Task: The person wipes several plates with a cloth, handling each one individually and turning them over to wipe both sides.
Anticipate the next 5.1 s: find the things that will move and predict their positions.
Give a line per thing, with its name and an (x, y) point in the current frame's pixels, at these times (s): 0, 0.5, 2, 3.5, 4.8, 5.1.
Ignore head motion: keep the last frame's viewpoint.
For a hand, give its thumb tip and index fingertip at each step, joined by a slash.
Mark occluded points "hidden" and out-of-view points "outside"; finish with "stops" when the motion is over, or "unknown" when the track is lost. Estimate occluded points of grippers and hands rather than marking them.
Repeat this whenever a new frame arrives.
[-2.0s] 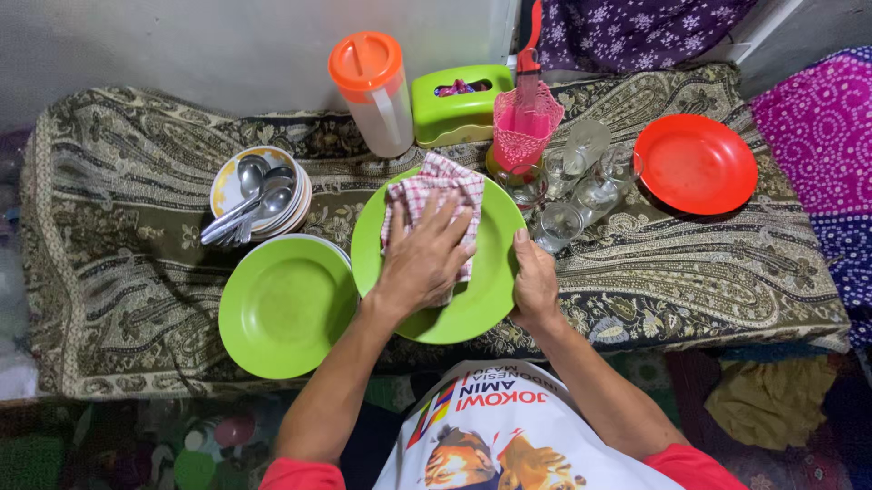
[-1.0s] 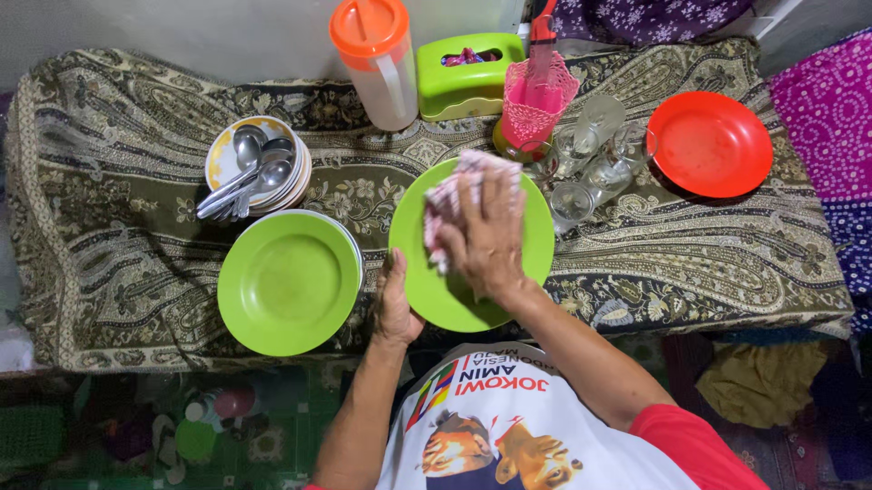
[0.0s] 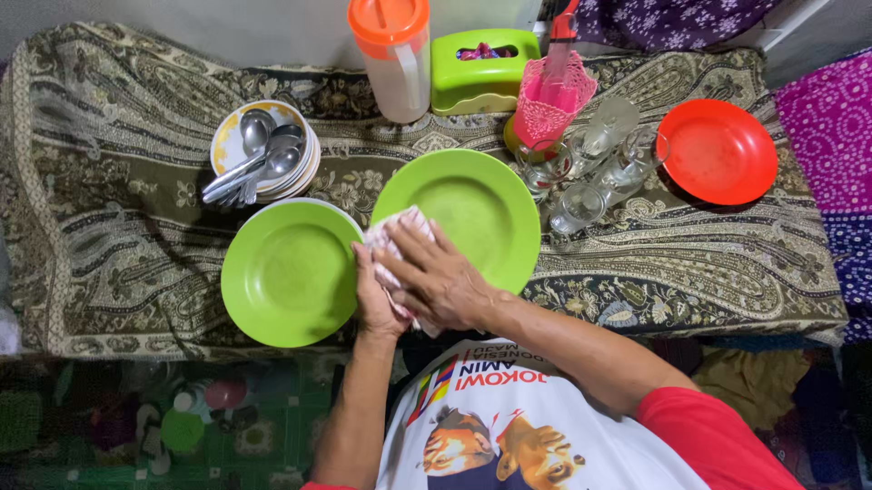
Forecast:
green plastic plate: (455, 235) (446, 246) (362, 227) (407, 263) (374, 228) (402, 242)
red and white checkered cloth: (407, 264) (390, 265) (385, 244) (391, 226) (377, 270) (365, 241)
left hand: (360, 244)/(413, 229) (347, 265)/(391, 236) (293, 264)/(311, 229) (350, 268)/(361, 245) (305, 267)/(324, 234) (319, 274)/(343, 236)
right hand: (398, 298)/(379, 252) (395, 302)/(364, 257) (364, 246)/(370, 199) (387, 228)/(338, 193) (360, 285)/(352, 225) (338, 249)/(326, 190)

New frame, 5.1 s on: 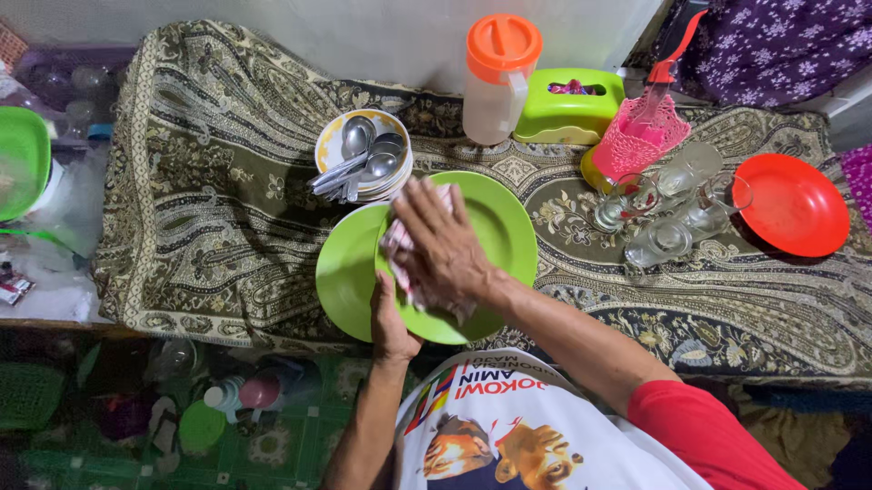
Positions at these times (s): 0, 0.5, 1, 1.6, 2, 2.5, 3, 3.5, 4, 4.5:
green plastic plate: (456, 257) (430, 244) (412, 246) (453, 267) (411, 248) (439, 259) (436, 259) (427, 253) (450, 262) (485, 299)
red and white checkered cloth: (425, 250) (421, 274) (451, 253) (417, 247) (453, 239) (468, 221) (453, 219) (470, 242) (471, 221) (501, 260)
left hand: (376, 275)/(399, 244) (358, 273)/(380, 243) (344, 275)/(363, 243) (375, 275)/(395, 251) (347, 278)/(363, 248) (372, 277)/(389, 254) (367, 278)/(387, 254) (359, 276)/(379, 249) (388, 286)/(407, 269) (437, 294)/(444, 282)
right hand: (396, 254)/(398, 197) (406, 289)/(402, 229) (440, 277)/(440, 213) (410, 254)/(390, 208) (429, 229)/(451, 185) (445, 212)/(471, 161) (427, 215)/(445, 163) (448, 232)/(469, 188) (455, 236)/(465, 170) (493, 263)/(474, 214)

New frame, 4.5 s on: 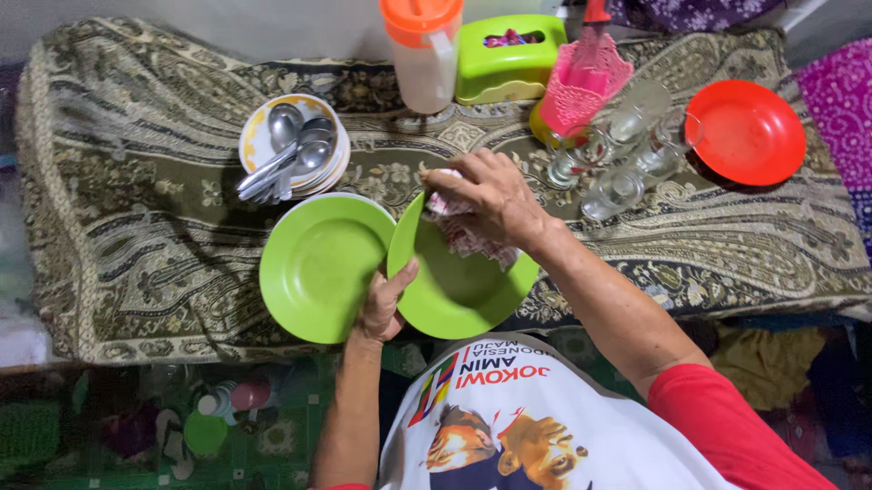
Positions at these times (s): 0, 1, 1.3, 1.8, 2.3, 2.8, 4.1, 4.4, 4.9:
green plastic plate: (462, 261) (477, 231) (446, 224) (451, 211) (446, 225) (452, 219) (482, 201) (487, 195) (466, 216)
red and white checkered cloth: (467, 220) (469, 210) (477, 221) (468, 222) (476, 225) (473, 198) (424, 212) (418, 237) (435, 177)
left hand: (410, 265)/(418, 250) (405, 254)/(431, 227) (375, 251)/(399, 222) (381, 237)/(379, 212) (515, 257)/(497, 205) (506, 230)/(504, 185) (468, 240)/(458, 184) (461, 255)/(453, 204) (476, 212)/(471, 162)
right hand: (462, 224)/(429, 176) (441, 207)/(470, 147) (464, 205)/(494, 152) (518, 208)/(495, 202) (530, 209)/(493, 204) (536, 211)/(499, 207) (566, 200)/(527, 201) (573, 199)/(535, 194) (548, 212)/(515, 212)

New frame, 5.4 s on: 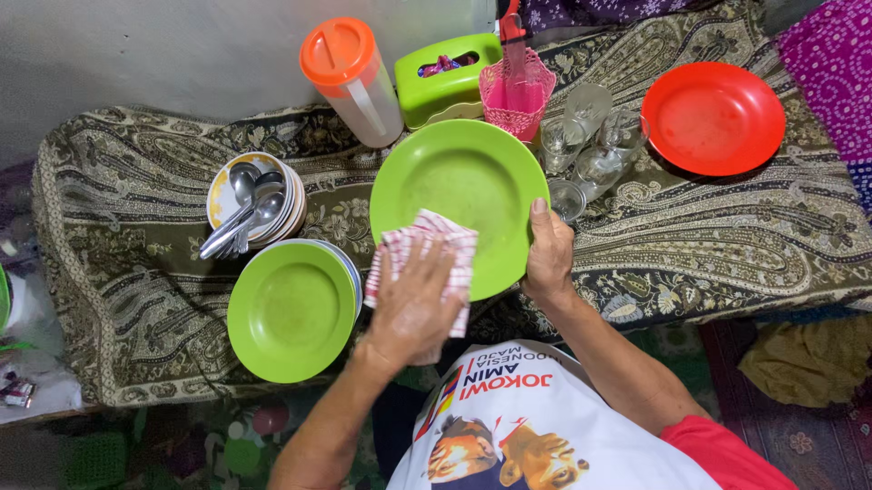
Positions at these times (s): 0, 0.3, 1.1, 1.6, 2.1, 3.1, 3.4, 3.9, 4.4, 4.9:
green plastic plate: (459, 211) (439, 222) (432, 240) (424, 246) (429, 259) (249, 333) (175, 377) (227, 347) (332, 294) (489, 253)
red and white checkered cloth: (424, 272) (464, 265) (446, 222) (441, 252) (390, 284) (352, 272) (338, 286) (368, 302) (344, 296) (322, 291)
left hand: (460, 294)/(447, 245) (504, 293)/(491, 243) (475, 244)/(464, 196) (351, 273)/(372, 246) (362, 292)/(392, 283) (214, 397)/(232, 359) (143, 456)/(160, 416) (178, 411)/(206, 373) (253, 340)/(285, 307) (400, 274)/(414, 251)
right hand: (543, 202)/(509, 204) (522, 210)/(493, 214) (511, 215)/(483, 220) (493, 212)/(480, 209) (381, 309)/(367, 266) (349, 297)/(322, 269) (330, 304)/(298, 281) (320, 280)/(318, 271) (418, 267)/(413, 250) (579, 248)/(574, 230)

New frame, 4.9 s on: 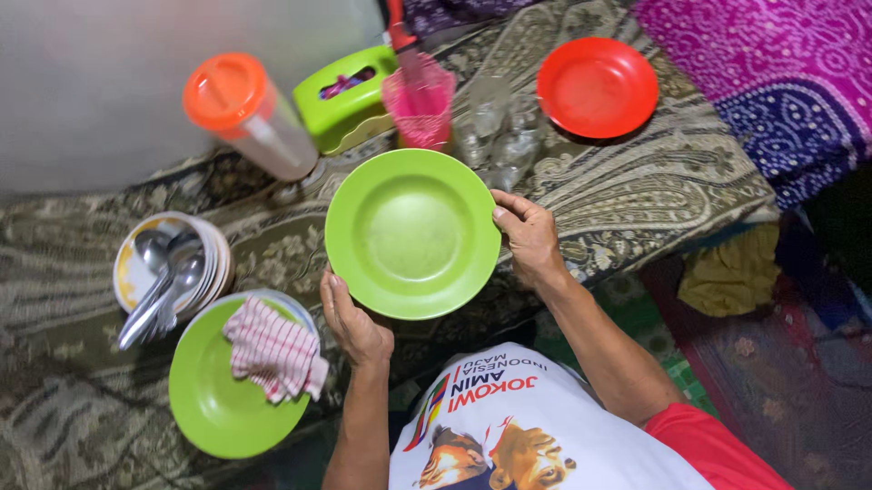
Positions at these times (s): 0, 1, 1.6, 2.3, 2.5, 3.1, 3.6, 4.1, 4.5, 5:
green plastic plate: (413, 234) (654, 108) (635, 96) (628, 87) (624, 87) (620, 80) (614, 65) stops
left hand: (330, 278)/(340, 253) (608, 120)/(586, 101) (589, 122)/(562, 106) (589, 115)/(562, 105) (585, 115)/(560, 102) (583, 121)/(548, 108) (616, 121)/(576, 111) (539, 121)/(527, 116) (395, 238)/(389, 225) (294, 364)/(274, 348)
right hand: (494, 209)/(486, 195) (716, 120)/(719, 111) (696, 99)/(699, 91) (681, 97)/(686, 90) (676, 99)/(681, 92) (675, 94)/(683, 81) (680, 87)/(685, 78) (569, 97)/(559, 88) (424, 196)/(415, 186) (312, 324)/(312, 294)

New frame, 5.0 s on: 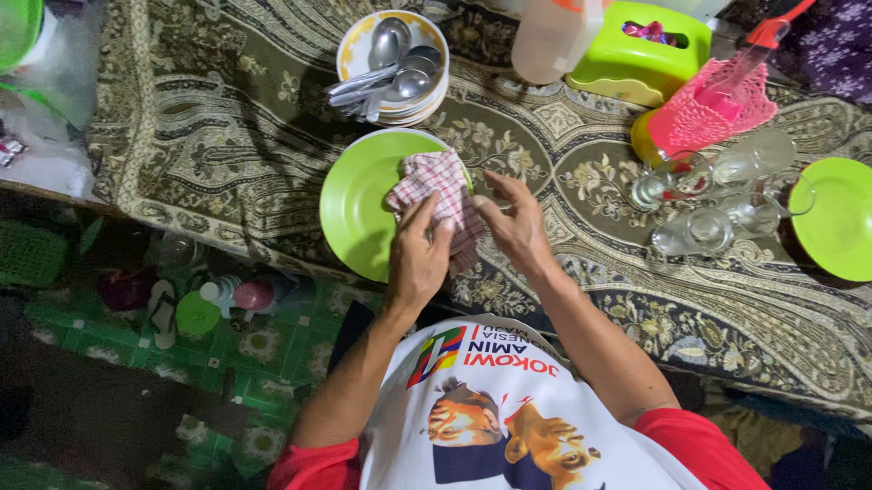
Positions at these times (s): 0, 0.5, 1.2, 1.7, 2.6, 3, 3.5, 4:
red and white checkered cloth: (437, 204) (437, 204) (437, 204) (437, 204) (437, 204) (437, 204) (409, 194) (398, 178)
green plastic plate: (388, 207) (388, 207) (395, 187) (403, 190) (404, 192) (398, 194) (399, 194) (452, 193)
left hand: (447, 222)/(434, 193) (348, 221)/(311, 194) (355, 216)/(322, 200) (365, 212)/(329, 203) (356, 210)/(332, 206) (342, 205)/(335, 204) (352, 209)/(333, 190) (410, 241)/(396, 190)
right hand: (477, 202)/(488, 177) (450, 205)/(470, 174) (448, 211)/(457, 189) (448, 212)/(461, 189) (447, 215)/(461, 187) (445, 215)/(459, 185) (404, 226)/(416, 183) (400, 214)/(397, 161)

